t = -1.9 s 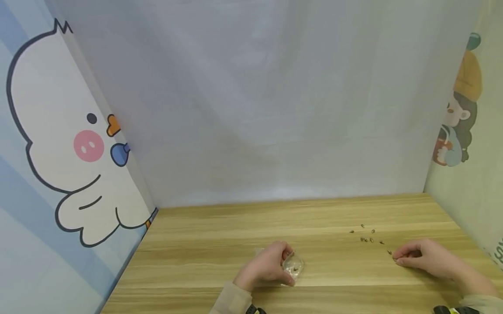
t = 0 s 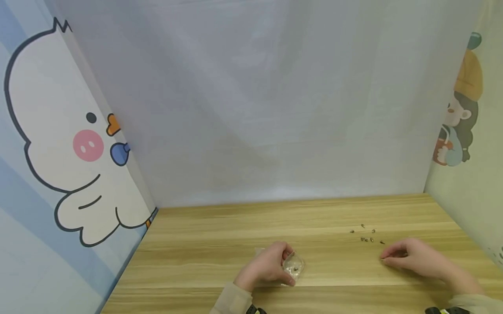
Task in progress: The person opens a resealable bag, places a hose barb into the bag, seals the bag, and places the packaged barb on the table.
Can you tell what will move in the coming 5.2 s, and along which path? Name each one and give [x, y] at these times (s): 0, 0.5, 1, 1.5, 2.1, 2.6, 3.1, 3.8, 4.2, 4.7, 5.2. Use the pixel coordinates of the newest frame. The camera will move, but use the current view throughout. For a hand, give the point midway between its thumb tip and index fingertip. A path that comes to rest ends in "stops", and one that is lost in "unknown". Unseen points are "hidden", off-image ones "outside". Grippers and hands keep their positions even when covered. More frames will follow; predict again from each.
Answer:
tiny dark metal hose barb: [381, 260] [373, 262] [367, 263] [349, 261] [332, 262] [313, 262] [301, 262] hidden hidden hidden hidden
right hand: [373, 254] [364, 257] [359, 257] [341, 256] [324, 256] [307, 257] [296, 257] [292, 256] [293, 255] [295, 254] [301, 253]

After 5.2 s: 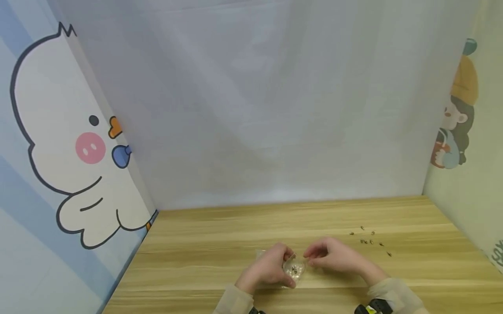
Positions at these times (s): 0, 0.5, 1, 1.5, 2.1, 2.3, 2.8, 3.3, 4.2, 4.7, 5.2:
right hand: [301, 255] [319, 252] [343, 247] [361, 244] [378, 243] [379, 245] stops

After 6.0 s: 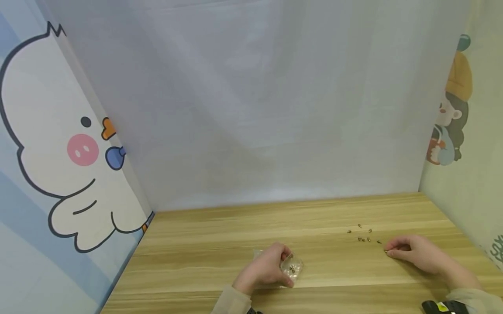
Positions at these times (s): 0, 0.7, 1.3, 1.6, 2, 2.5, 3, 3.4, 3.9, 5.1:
tiny dark metal hose barb: [386, 252] [384, 253] [372, 257] [359, 259] [345, 260] [325, 263] [306, 263] [297, 264] [296, 265] hidden
right hand: [375, 245] [373, 246] [362, 251] [351, 253] [336, 254] [318, 258] [300, 258] [291, 260] stops

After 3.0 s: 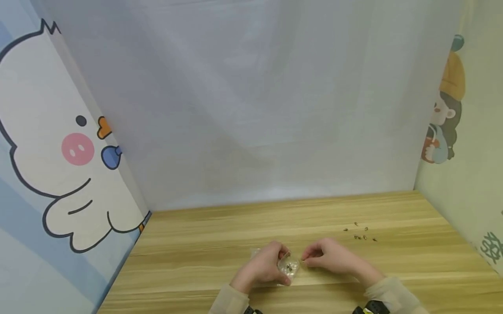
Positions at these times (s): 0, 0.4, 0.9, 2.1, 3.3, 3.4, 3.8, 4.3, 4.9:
right hand: [297, 256] [288, 258] [289, 259] [287, 257] [295, 250] [297, 248] [318, 239] [340, 233] [356, 228]

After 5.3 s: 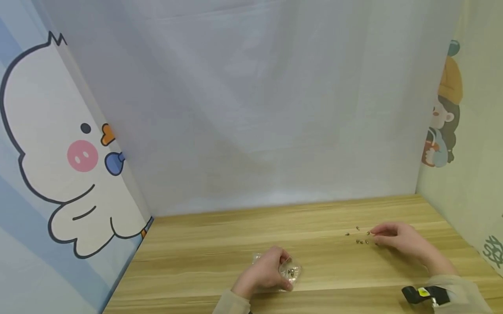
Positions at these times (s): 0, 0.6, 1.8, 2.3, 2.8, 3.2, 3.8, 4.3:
tiny dark metal hose barb: [376, 243] [376, 243] [376, 243] [375, 243] [375, 244] [374, 244] [373, 243] [356, 243]
right hand: [362, 232] [365, 237] [364, 238] [364, 238] [364, 239] [363, 239] [362, 237] [346, 239]

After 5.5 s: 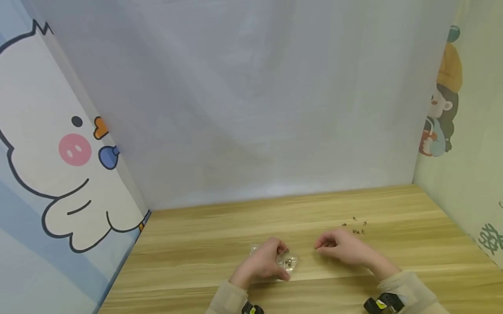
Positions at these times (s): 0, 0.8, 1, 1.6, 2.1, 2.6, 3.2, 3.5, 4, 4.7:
tiny dark metal hose barb: [316, 249] [307, 256] [303, 255] [288, 258] hidden hidden hidden hidden hidden hidden
right hand: [309, 246] [300, 252] [298, 252] [284, 254] [285, 254] [285, 254] [293, 248] [313, 232] [344, 222] [353, 225]

